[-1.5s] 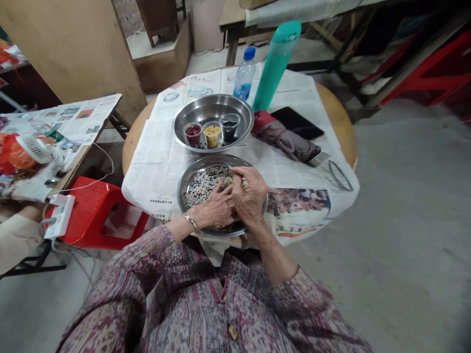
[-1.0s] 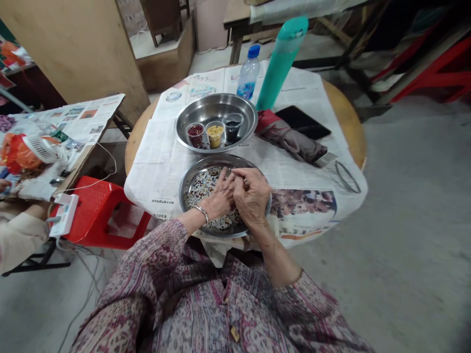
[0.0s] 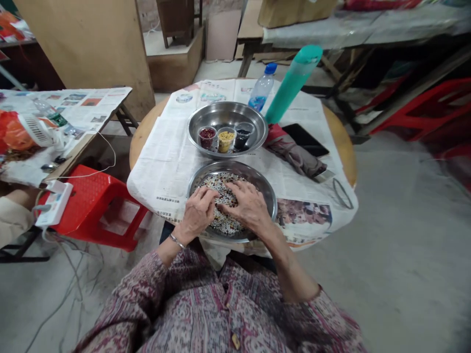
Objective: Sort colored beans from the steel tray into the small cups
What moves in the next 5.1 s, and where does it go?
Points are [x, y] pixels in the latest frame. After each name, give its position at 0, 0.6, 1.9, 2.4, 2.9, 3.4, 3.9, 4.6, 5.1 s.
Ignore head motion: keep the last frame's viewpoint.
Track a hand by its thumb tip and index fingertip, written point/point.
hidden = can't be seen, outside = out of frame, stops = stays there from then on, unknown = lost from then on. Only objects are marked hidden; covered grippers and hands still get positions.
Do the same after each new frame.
small black bean: hidden hidden hidden hidden hidden [230, 207] [231, 157] [238, 133] [243, 130]
left hand: [213, 199]/[220, 199] [205, 206]/[211, 206] stops
right hand: [220, 202]/[223, 185] [212, 206]/[205, 204] [222, 192]/[218, 188] [231, 212]/[226, 210] [223, 217]/[218, 211] [233, 210]/[227, 210] [230, 157]/[229, 158] [240, 134]/[238, 134] [244, 130]/[242, 132]

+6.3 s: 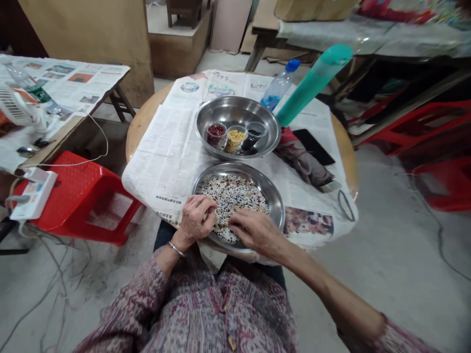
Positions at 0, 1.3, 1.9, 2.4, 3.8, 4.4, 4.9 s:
small red bean: hidden hidden hidden hidden hidden [233, 193] [221, 122]
left hand: [211, 210]/[217, 211] [211, 204]/[216, 204] [222, 211]/[224, 201] [227, 215]/[236, 209] [226, 202]/[234, 202] [233, 193]/[235, 195] [218, 126]/[220, 130]
right hand: [230, 223]/[228, 228] [224, 209]/[221, 205] [250, 209]/[241, 206] [253, 210]/[244, 205] [250, 210]/[245, 199] [251, 210]/[244, 208] [251, 210]/[245, 208]

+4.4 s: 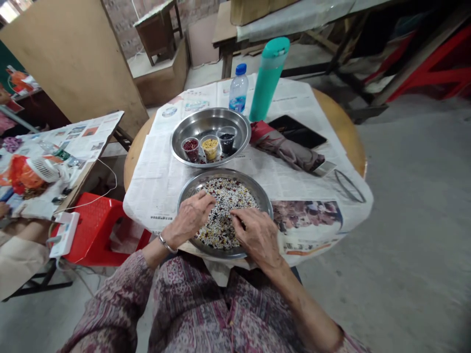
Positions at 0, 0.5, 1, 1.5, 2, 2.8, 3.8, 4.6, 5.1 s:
small red bean: [213, 202] [192, 140] [194, 142] [194, 142] hidden hidden hidden hidden hidden
left hand: [213, 202]/[216, 204] [189, 145]/[194, 147] [191, 145]/[191, 150] [191, 143]/[194, 147] [191, 139]/[194, 140] [217, 220]/[217, 208] [234, 217]/[239, 213] [203, 230]/[203, 237] [202, 231]/[201, 238]
right hand: [234, 215]/[230, 214] [235, 215]/[230, 215] [235, 215]/[231, 215] [235, 215]/[230, 214] [235, 215]/[230, 214] [235, 216]/[230, 210] [247, 213]/[234, 203] [228, 222]/[226, 215] [229, 208]/[225, 206]

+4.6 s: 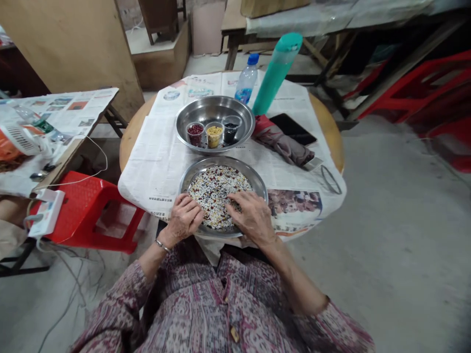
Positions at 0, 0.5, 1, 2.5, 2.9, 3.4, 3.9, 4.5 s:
right hand: [227, 204]/[225, 198] [228, 192]/[224, 191] [198, 207]/[191, 202] [242, 185]/[235, 185] [222, 191]/[214, 192] [229, 216]/[228, 212] [211, 184]/[207, 181] [216, 216]/[210, 212]

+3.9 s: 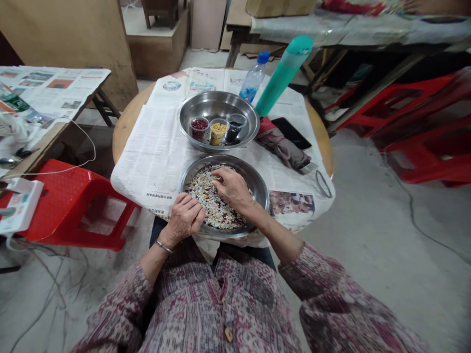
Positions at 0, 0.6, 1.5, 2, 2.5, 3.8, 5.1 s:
left hand: [204, 209]/[200, 218] [205, 209]/[200, 218] [205, 209]/[200, 218] [204, 209]/[201, 218] [204, 209]/[200, 218] [204, 209]/[201, 217] [207, 211]/[210, 203]
right hand: [213, 182]/[209, 179] [218, 215]/[212, 211] [218, 196]/[212, 195] [207, 207]/[203, 208] [209, 190]/[203, 189] [216, 194]/[216, 196] [218, 199]/[216, 204]

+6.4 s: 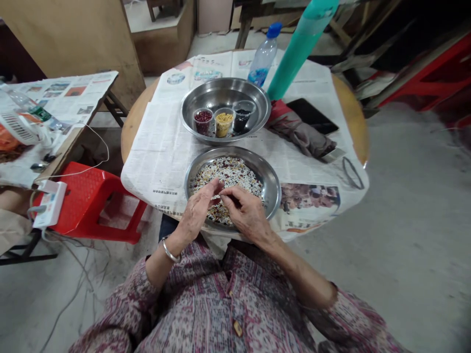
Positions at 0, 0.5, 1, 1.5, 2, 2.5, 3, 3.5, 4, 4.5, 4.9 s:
pinch of small beans: [221, 195] [224, 189] [222, 189] [220, 190] [227, 178] [229, 184] [230, 187] [231, 188] stops
left hand: [212, 186]/[224, 180] [218, 190]/[225, 184] [220, 191]/[224, 185] [218, 192]/[222, 185] [217, 191]/[225, 186] [221, 193]/[226, 188] [227, 200]/[229, 198] [224, 204]/[225, 201] [193, 209]/[193, 205] [204, 201]/[205, 197] [211, 197]/[214, 195]
right hand: [223, 196]/[218, 199] [227, 190]/[221, 192] [224, 192]/[220, 193] [223, 193]/[219, 192] [232, 179]/[225, 178] [229, 184]/[228, 178] [233, 186]/[234, 180] [233, 187]/[234, 181] [228, 192]/[229, 185] [229, 192]/[231, 185] [230, 189]/[233, 184]

